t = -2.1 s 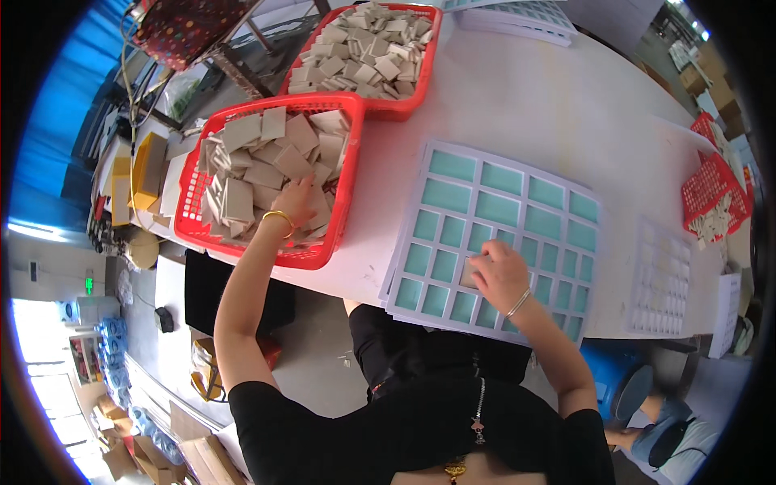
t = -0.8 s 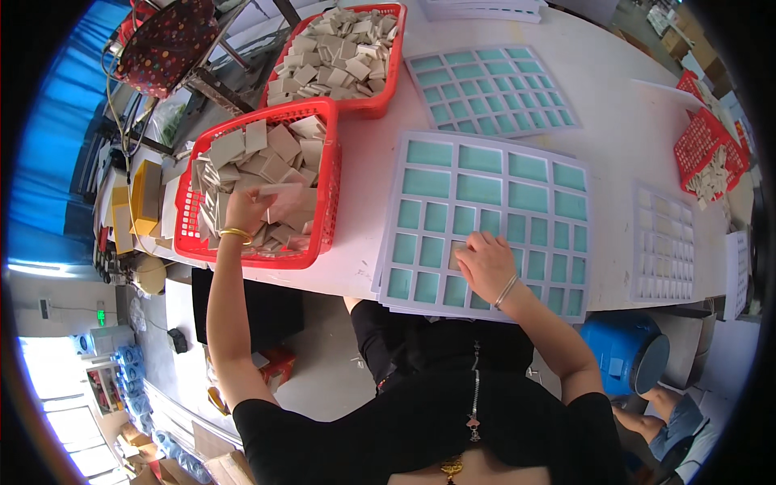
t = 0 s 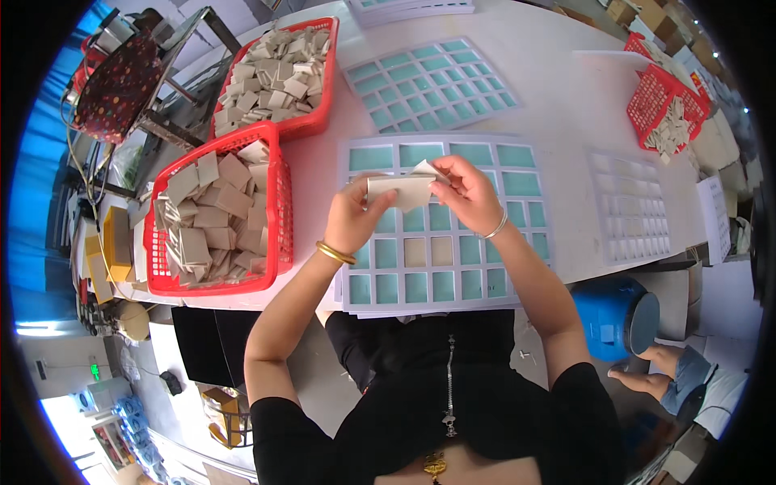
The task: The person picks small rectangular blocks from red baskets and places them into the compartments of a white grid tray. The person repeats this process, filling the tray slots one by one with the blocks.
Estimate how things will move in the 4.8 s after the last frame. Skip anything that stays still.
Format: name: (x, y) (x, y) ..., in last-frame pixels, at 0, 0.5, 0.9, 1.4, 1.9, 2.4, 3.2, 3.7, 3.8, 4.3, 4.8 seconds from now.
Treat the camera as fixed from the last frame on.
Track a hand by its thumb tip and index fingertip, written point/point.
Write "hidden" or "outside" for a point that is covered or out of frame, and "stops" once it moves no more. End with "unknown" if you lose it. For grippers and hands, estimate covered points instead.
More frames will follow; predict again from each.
large beige rectangular block: (398, 193) (419, 176) (427, 183) stops
large beige rectangular block: (424, 173) (482, 128) (457, 138) (433, 141) (429, 147) (422, 158) (421, 164) (416, 162) (417, 160) (422, 155) (422, 155)
small beige block: hidden hidden hidden hidden hidden hidden hidden (290, 85) (330, 94) (405, 202) (411, 218)
small beige block: hidden hidden hidden hidden hidden hidden hidden hidden hidden (443, 186) (445, 204)
left hand: (394, 196)/(391, 187) (409, 176)/(401, 161) (403, 185)/(413, 168) (395, 192)/(423, 175) (409, 198)/(439, 177) (411, 214)/(438, 193) (288, 123)/(276, 115) (293, 90)/(282, 79) (328, 100)/(319, 86) (406, 194)/(403, 186) (402, 213)/(411, 204)
right hand: (432, 186)/(430, 167) (497, 141)/(505, 119) (474, 145)/(477, 130) (449, 140)/(448, 129) (446, 143)/(446, 133) (438, 150)/(437, 142) (430, 174)/(430, 171) (429, 173)/(428, 170) (427, 165)/(428, 163) (443, 176)/(444, 159) (448, 199)/(447, 188)

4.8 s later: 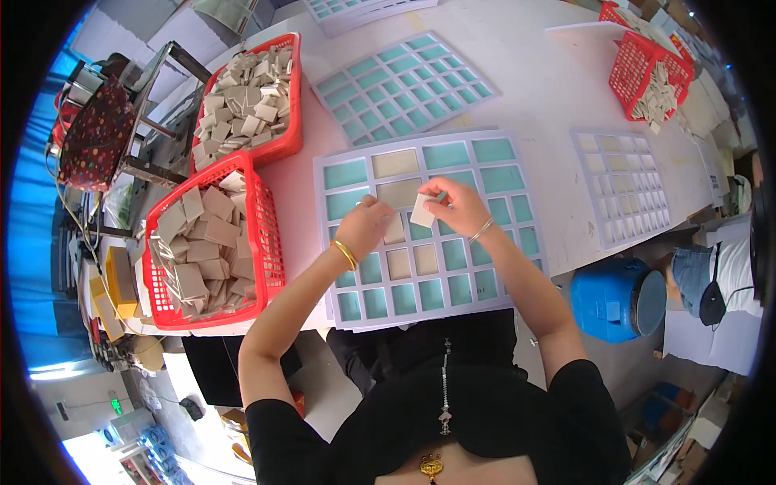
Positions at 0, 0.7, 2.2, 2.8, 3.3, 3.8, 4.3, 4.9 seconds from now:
white grid tray with teal slots: (424, 226) (424, 226) (431, 224) (526, 195) (610, 199) (614, 194) stops
small beige block: (399, 263) (399, 263) (398, 263) (504, 228) hidden hidden hidden hidden
large beige rectangular block: (399, 193) (399, 193) (399, 192) (507, 152) (601, 173) (604, 173) stops
large beige rectangular block: (395, 162) (395, 162) (394, 163) (505, 119) (598, 153) stops
small beige block: (393, 228) (395, 228) (389, 229) (491, 189) hidden hidden hidden (606, 195)
small beige block: (424, 210) (419, 225) (415, 223) (518, 190) hidden hidden hidden (618, 196)
large beige rectangular block: hidden hidden hidden hidden hidden hidden (191, 209) (386, 195)
left hand: (384, 224)/(391, 214) (382, 236)/(392, 229) (324, 275)/(321, 259) (406, 235)/(407, 216) (513, 240)/(514, 214) (215, 234)/(208, 226) (207, 224)/(190, 207) (390, 212)/(371, 183)
right hand: (427, 204)/(426, 193) (422, 220)/(420, 216) (540, 256)/(542, 245) (626, 246)/(622, 238) (650, 221)/(666, 218) (585, 158)/(592, 140) (481, 188)/(477, 157) (411, 204)/(413, 177)

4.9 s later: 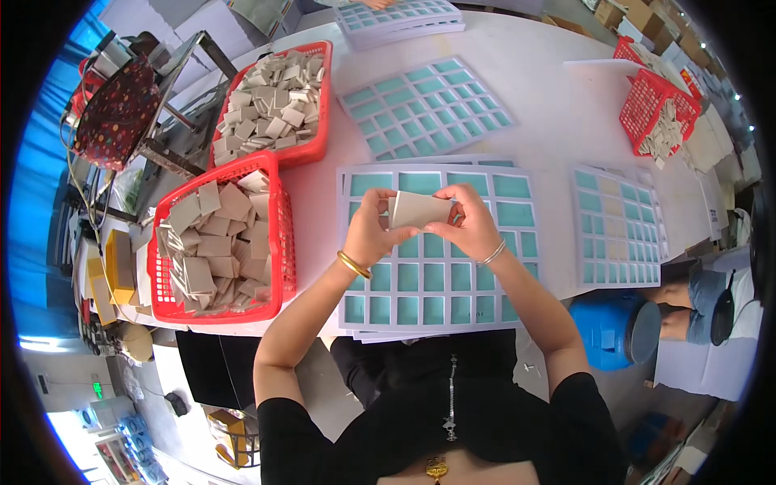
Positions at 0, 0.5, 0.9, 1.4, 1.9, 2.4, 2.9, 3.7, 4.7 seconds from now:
large beige rectangular block: (412, 211) (417, 194) (415, 210) stops
large beige rectangular block: (423, 210) (438, 188) (463, 164) (443, 173) (419, 182) stops
left hand: (412, 228)/(395, 199) (407, 191)/(406, 170) (400, 208)/(396, 194) (405, 222)/(418, 213) (393, 236)/(404, 228) (389, 231)/(401, 228) (285, 126)/(267, 115) (276, 107)/(266, 106) (392, 219)/(399, 224)
right hand: (433, 222)/(438, 197) (446, 200)/(449, 192) (468, 180)/(474, 178) (457, 176)/(455, 166) (433, 175)/(428, 172) (426, 198)/(422, 194) (423, 207)/(418, 193) (418, 206)/(414, 196) (423, 196)/(422, 192)

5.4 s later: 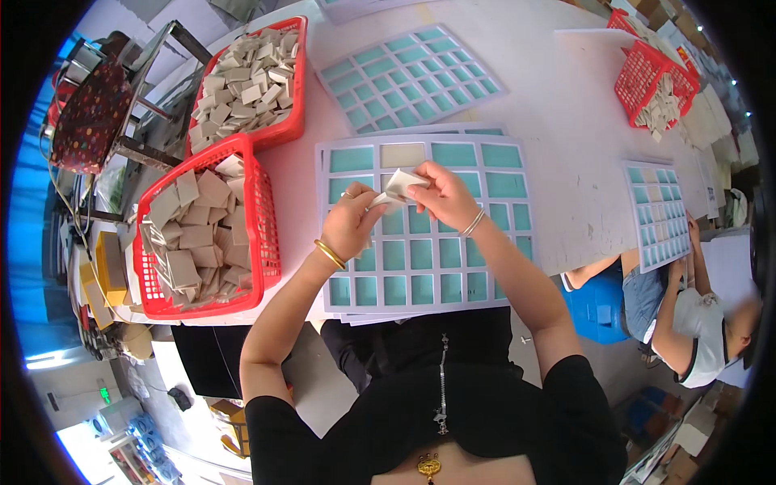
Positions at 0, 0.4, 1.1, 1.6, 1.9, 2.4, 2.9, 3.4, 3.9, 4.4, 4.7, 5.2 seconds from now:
white grid tray with teal slots: (424, 222) (424, 222) (424, 222) (424, 222) (424, 222) (424, 222) (424, 222) (424, 222) (424, 222) (427, 221) (427, 218) (542, 203)
large beige rectangular block: (403, 186) (403, 186) (403, 186) (403, 186) (403, 186) (403, 186) (403, 186) (403, 186) (403, 186) (405, 185) (405, 185) (530, 168)
large beige rectangular block: (403, 155) (403, 155) (403, 155) (403, 155) (403, 155) (403, 155) (403, 155) (403, 155) (403, 155) (403, 155) (405, 153) (526, 139)
small beige block: (383, 200) (391, 218) (392, 221) (393, 221) (393, 221) (393, 221) (393, 221) (393, 221) (393, 221) (392, 220) (391, 221) (522, 200)
small beige block: (406, 184) (428, 190) (419, 217) (419, 220) (419, 220) (419, 219) (419, 219) (419, 219) (419, 219) (419, 218) (420, 219) (544, 202)
small beige block: (365, 246) hidden hidden (360, 233) (376, 240) (385, 247) (394, 255) (394, 255) (394, 255) (392, 255) (392, 255) (522, 233)
small beige block: hidden hidden hidden (373, 223) (392, 218) (434, 201) (439, 226) (420, 254) (421, 254) (422, 254) (423, 255) (546, 235)
left hand: (381, 209)/(381, 200) (385, 214)/(387, 204) (385, 218)/(386, 217) (367, 185)/(374, 184) (376, 192)/(379, 191) (409, 223)/(408, 220) (374, 255)/(392, 242) (376, 273)/(397, 261) (327, 256)/(319, 237) (327, 260)/(317, 245) (323, 259)/(316, 244) (469, 255)/(458, 220)
right hand: (410, 189)/(410, 183) (435, 190)/(437, 175) (423, 208)/(420, 200) (418, 219)/(420, 216) (386, 229)/(389, 208) (427, 204)/(430, 206) (443, 231)/(447, 216) (426, 249)/(424, 242) (430, 262)/(432, 263) (528, 240)/(544, 226) (531, 242)/(540, 229) (633, 222)/(632, 218)

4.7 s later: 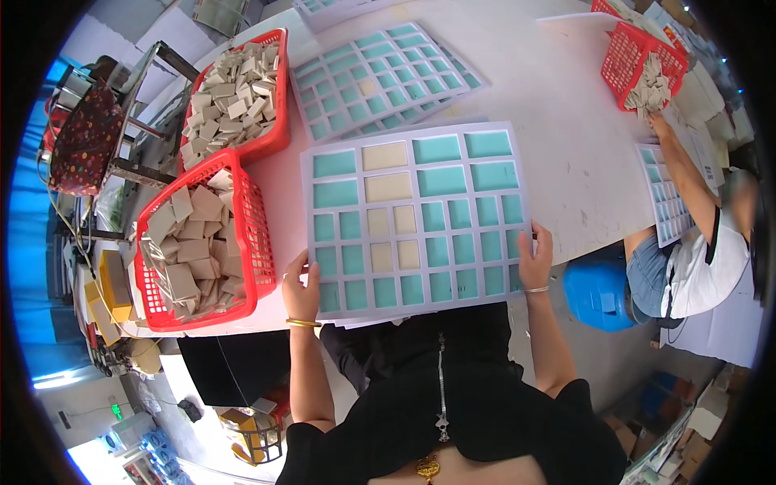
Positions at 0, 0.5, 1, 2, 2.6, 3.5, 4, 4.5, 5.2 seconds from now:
white grid tray with teal slots: (413, 218) (532, 194) (579, 205) stops
large beige rectangular block: (388, 187) (516, 160) (568, 179) hidden hidden (569, 178) stops
large beige rectangular block: (386, 155) (510, 131) (560, 156) hidden hidden (561, 155) stops
small beige block: (377, 223) (510, 193) hidden hidden hidden (570, 205) stops
small beige block: (405, 219) (533, 193) hidden hidden hidden (584, 202) stops
small beige block: (381, 257) (513, 227) hidden hidden hidden (577, 231) stops
small beige block: (409, 255) (537, 226) hidden hidden hidden (590, 226) stops
large beige rectangular block: hidden hidden hidden hidden hidden (378, 234) (369, 185) (381, 181) (381, 181)
large beige rectangular block: hidden hidden hidden hidden hidden (389, 211) (455, 149) (442, 136) (373, 152)
left hand: (315, 265)/(308, 251) (457, 252)/(443, 218) (457, 266)/(455, 231) (210, 259)/(203, 245) (230, 246)/(222, 224) (361, 226)/(357, 197) (355, 178)/(354, 171) (363, 177)/(366, 170) (369, 208)/(381, 199)
right hand: (522, 235)/(531, 221) (628, 207)/(628, 203) (612, 182)/(624, 173) (564, 166)/(568, 147) (523, 177)/(522, 161) (404, 216)/(397, 203) (474, 158)/(472, 153) (459, 148)/(459, 142) (388, 146)/(387, 140)

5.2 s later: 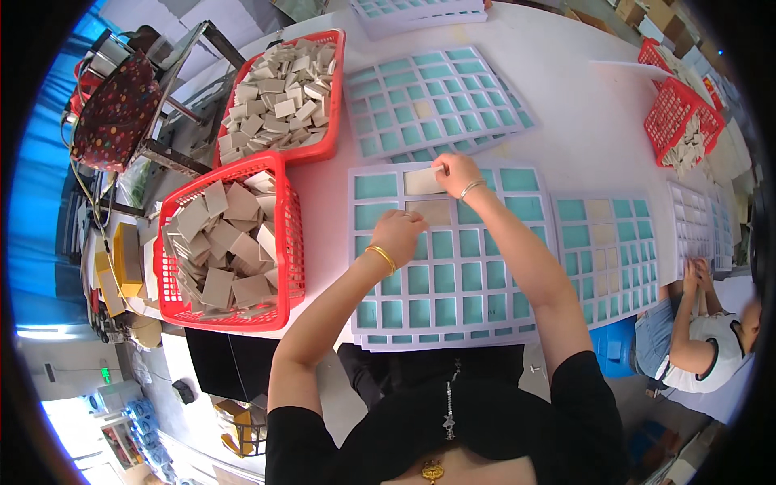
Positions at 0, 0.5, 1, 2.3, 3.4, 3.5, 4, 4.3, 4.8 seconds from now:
bunch of small beige blocks: hidden hidden hidden (365, 165) (374, 235) (373, 235) (389, 233) (385, 246) (392, 252)
small beige block: hidden hidden hidden hidden hidden hidden (414, 238) (446, 234) (441, 241)
left hand: (411, 236)/(424, 229) (405, 224)/(415, 219) (280, 151)/(277, 124) (373, 150)/(376, 148) (371, 233)/(371, 220) (371, 234)/(371, 220) (378, 228)/(396, 220) (371, 240)/(392, 233) (382, 245)/(396, 234)
right hand: (437, 174)/(437, 167) (429, 194)/(428, 192) (427, 200)/(426, 196) (427, 193)/(423, 177) (418, 236)/(417, 228) (423, 236)/(420, 228) (429, 236)/(432, 225) (459, 230)/(457, 218) (446, 241)/(443, 237)

